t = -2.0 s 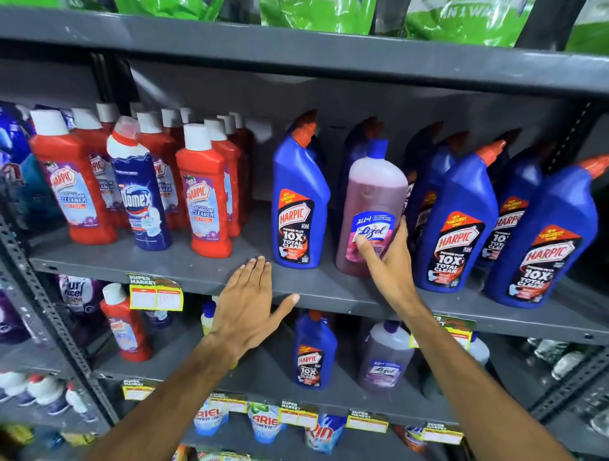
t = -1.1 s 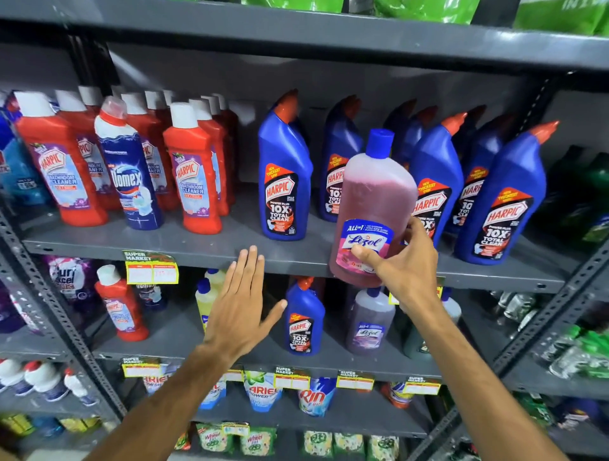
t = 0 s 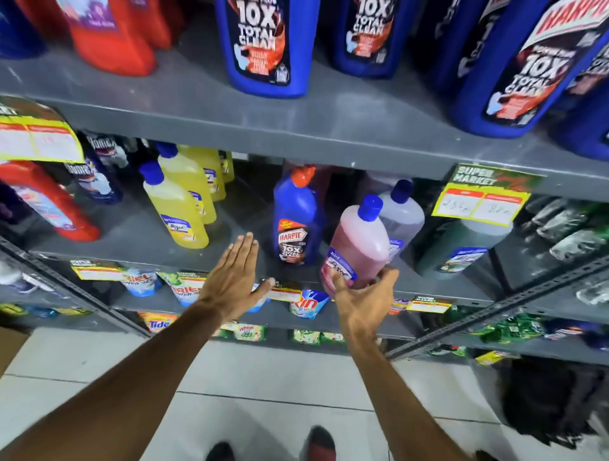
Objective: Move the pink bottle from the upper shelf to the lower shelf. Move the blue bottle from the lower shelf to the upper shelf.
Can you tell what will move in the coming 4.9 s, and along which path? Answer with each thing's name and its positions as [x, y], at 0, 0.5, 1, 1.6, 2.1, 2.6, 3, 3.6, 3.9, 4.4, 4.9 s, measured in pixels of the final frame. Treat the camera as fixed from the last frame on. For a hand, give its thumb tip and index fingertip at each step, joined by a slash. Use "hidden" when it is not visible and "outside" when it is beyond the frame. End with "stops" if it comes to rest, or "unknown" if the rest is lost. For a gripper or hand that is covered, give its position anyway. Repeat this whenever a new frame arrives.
pink Lizol bottle: [356, 249] [340, 226] [378, 237] stops
blue Harpic bottle: [297, 219] [297, 219] [297, 219] [290, 215] [289, 230] [362, 147] outside outside outside [386, 18] [383, 20]
left hand: [272, 279]/[252, 243] [273, 277]/[248, 251] [273, 278]/[250, 247] [271, 281]/[251, 247] [274, 285]/[249, 241] [269, 248]/[242, 149] [249, 113]/[179, 12] [267, 122]/[207, 50] [266, 124]/[207, 47] [267, 122]/[209, 44] [267, 119]/[210, 51]
right hand: [332, 271]/[371, 271] [325, 252]/[363, 257] [316, 257]/[367, 248] [280, 219]/[304, 192] [284, 237]/[308, 217] [329, 140]/[405, 47] outside outside outside [369, 81]/[403, 31] [369, 78]/[408, 32]

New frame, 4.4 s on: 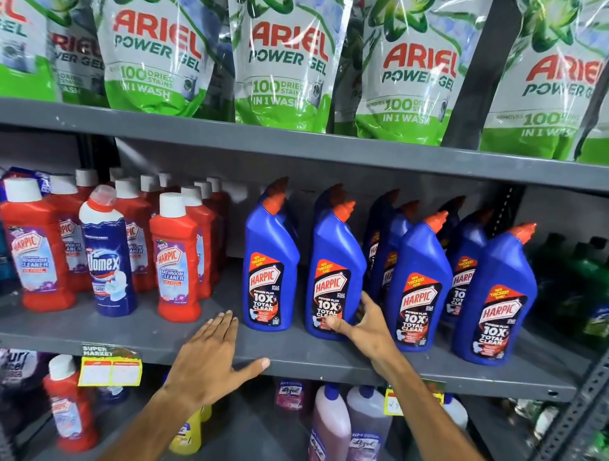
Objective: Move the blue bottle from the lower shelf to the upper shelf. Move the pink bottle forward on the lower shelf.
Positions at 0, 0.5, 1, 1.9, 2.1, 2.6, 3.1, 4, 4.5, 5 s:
pink Lizol bottle: [329, 431] [329, 431] [329, 431] [327, 427] [323, 426] [285, 411] [287, 410] [289, 409] [290, 417] [290, 417]
left hand: [266, 360]/[235, 307] [266, 359]/[235, 310] [259, 451]/[238, 391] outside/[232, 457] outside/[233, 452] outside/[235, 449] outside/[236, 449] outside/[237, 448] outside/[227, 449] outside/[89, 418]
right hand: [325, 326]/[341, 296] [325, 325]/[344, 294] [335, 394]/[347, 374] outside/[337, 446] outside/[335, 448] [281, 450]/[296, 424] [281, 460]/[294, 432] [285, 460]/[298, 432] outside/[318, 444] [181, 430]/[184, 394]

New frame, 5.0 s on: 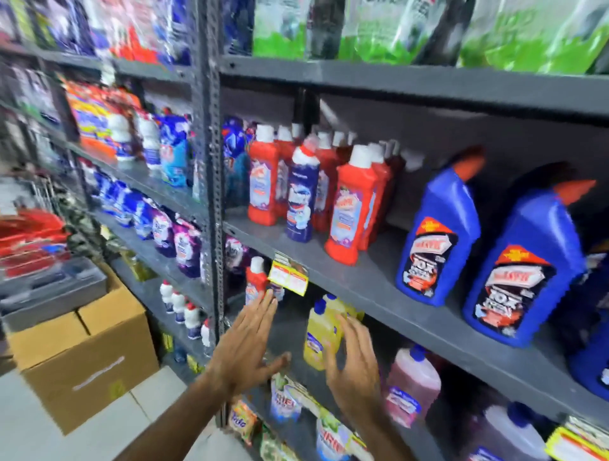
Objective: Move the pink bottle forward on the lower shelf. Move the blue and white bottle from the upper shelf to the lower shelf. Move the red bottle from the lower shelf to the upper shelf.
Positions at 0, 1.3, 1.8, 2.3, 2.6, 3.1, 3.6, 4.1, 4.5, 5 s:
blue and white Domex bottle: [302, 192] [292, 194] [252, 218] [255, 290] [273, 303] [284, 299] [283, 297] [274, 296] stops
red Harpic bottle: [256, 281] [256, 281] [256, 281] [256, 281] [256, 281] [256, 281] [256, 281] [256, 281] [258, 288] [240, 282]
left hand: [290, 351]/[274, 300] [249, 251]/[246, 222] [226, 295]/[224, 262] [230, 334]/[229, 306] [241, 344]/[238, 314] [246, 346]/[239, 318] [245, 346]/[239, 318] [247, 347]/[240, 318] [242, 342]/[239, 315] [222, 314]/[220, 283]
right hand: [330, 339]/[337, 315] [277, 220]/[300, 207] [243, 250]/[261, 235] [249, 318]/[264, 303] [269, 328]/[280, 314] [277, 322]/[294, 311] [272, 321]/[296, 315] [243, 310]/[268, 302] [246, 308]/[261, 302] [224, 305]/[242, 299]

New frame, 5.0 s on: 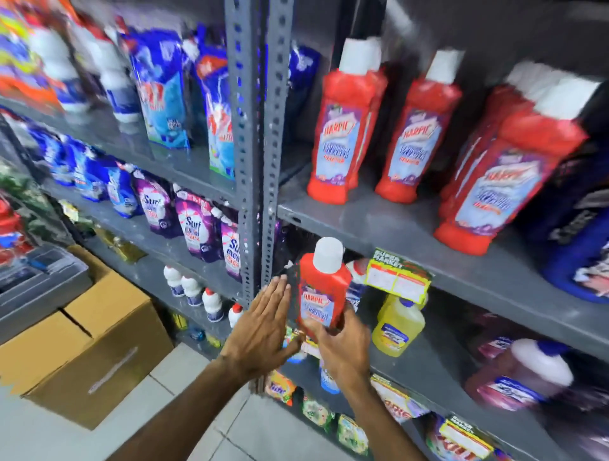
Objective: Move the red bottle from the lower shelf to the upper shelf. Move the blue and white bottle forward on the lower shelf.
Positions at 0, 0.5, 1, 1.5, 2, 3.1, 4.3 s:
red Harpic bottle: [323, 290] [384, 205] [399, 153] [400, 154] [400, 158] [398, 157] [403, 187]
left hand: [304, 333]/[285, 288] [327, 263]/[302, 207] [322, 259]/[300, 216] [320, 259]/[302, 212] [322, 258]/[304, 209] [323, 257]/[306, 207] [302, 346]/[291, 304]
right hand: [307, 323]/[323, 309] [347, 250]/[372, 230] [369, 191]/[398, 173] [371, 199]/[399, 176] [371, 214]/[397, 187] [372, 219]/[405, 188] [338, 316]/[349, 307]

